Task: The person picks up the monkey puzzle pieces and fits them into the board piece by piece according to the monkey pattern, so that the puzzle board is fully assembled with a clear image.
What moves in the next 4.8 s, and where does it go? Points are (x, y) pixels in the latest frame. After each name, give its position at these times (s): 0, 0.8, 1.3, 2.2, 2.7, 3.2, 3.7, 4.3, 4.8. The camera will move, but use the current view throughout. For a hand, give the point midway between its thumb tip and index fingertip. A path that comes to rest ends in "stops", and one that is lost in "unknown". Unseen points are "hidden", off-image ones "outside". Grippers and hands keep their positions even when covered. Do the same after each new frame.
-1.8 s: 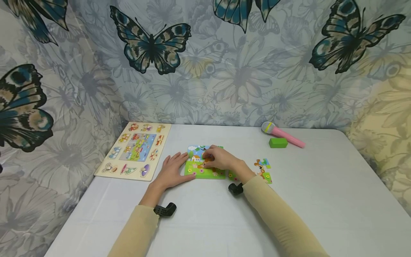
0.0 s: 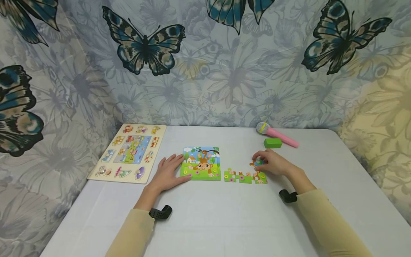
blue and green edge jigsaw piece: (258, 164) (258, 163) (252, 161) (214, 159) (211, 158) (213, 160) stops
right hand: (260, 165) (262, 164) (256, 157) (218, 158) (214, 158) (215, 160) (213, 162) stops

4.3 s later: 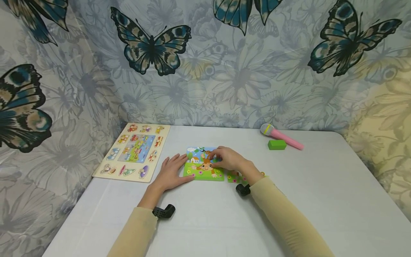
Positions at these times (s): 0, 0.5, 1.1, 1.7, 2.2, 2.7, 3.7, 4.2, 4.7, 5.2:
right hand: (216, 164) (217, 164) (216, 165) (216, 164) (217, 164) (220, 162) (240, 174) stops

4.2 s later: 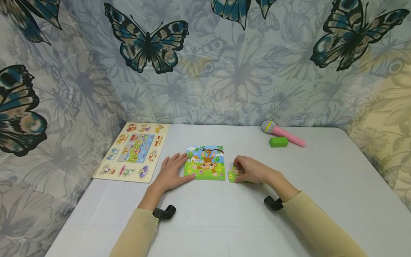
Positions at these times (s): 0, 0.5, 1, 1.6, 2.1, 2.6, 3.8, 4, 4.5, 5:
green corner jigsaw piece with flowers: (234, 176) (234, 176) (233, 176) (234, 176) (225, 175) (205, 168) (191, 170) stops
right hand: (241, 175) (240, 175) (239, 175) (239, 173) (231, 169) (212, 163) (198, 164) (198, 166) (198, 167) (198, 172)

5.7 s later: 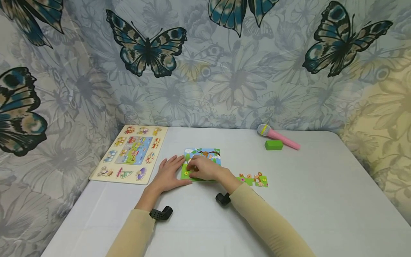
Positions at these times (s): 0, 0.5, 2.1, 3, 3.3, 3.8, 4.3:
green edge jigsaw piece with pink flower: (247, 180) (247, 180) (247, 180) (246, 180) (245, 179) (234, 175) (215, 172)
right hand: (193, 174) (202, 167) (251, 178) (249, 180) (250, 177) (239, 170) (219, 167)

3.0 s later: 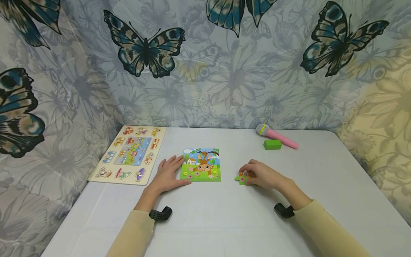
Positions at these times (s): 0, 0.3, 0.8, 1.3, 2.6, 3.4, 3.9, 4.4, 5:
green edge jigsaw piece with pink flower: (245, 179) (244, 179) (233, 175) (214, 171) (200, 172) stops
right hand: (248, 179) (249, 177) (238, 170) (218, 167) (203, 170) (201, 174) (201, 174) (201, 174) (221, 163)

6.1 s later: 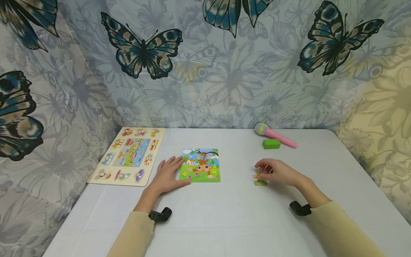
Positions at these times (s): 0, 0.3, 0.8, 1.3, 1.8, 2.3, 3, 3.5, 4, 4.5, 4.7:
green corner jigsaw piece with monkey paw: (259, 179) (260, 178) (259, 178) (260, 178) (260, 180) (249, 178) (224, 169) (214, 171) stops
right hand: (263, 174) (265, 178) (264, 179) (264, 178) (266, 176) (255, 172) (231, 164) (220, 165) (217, 167) stops

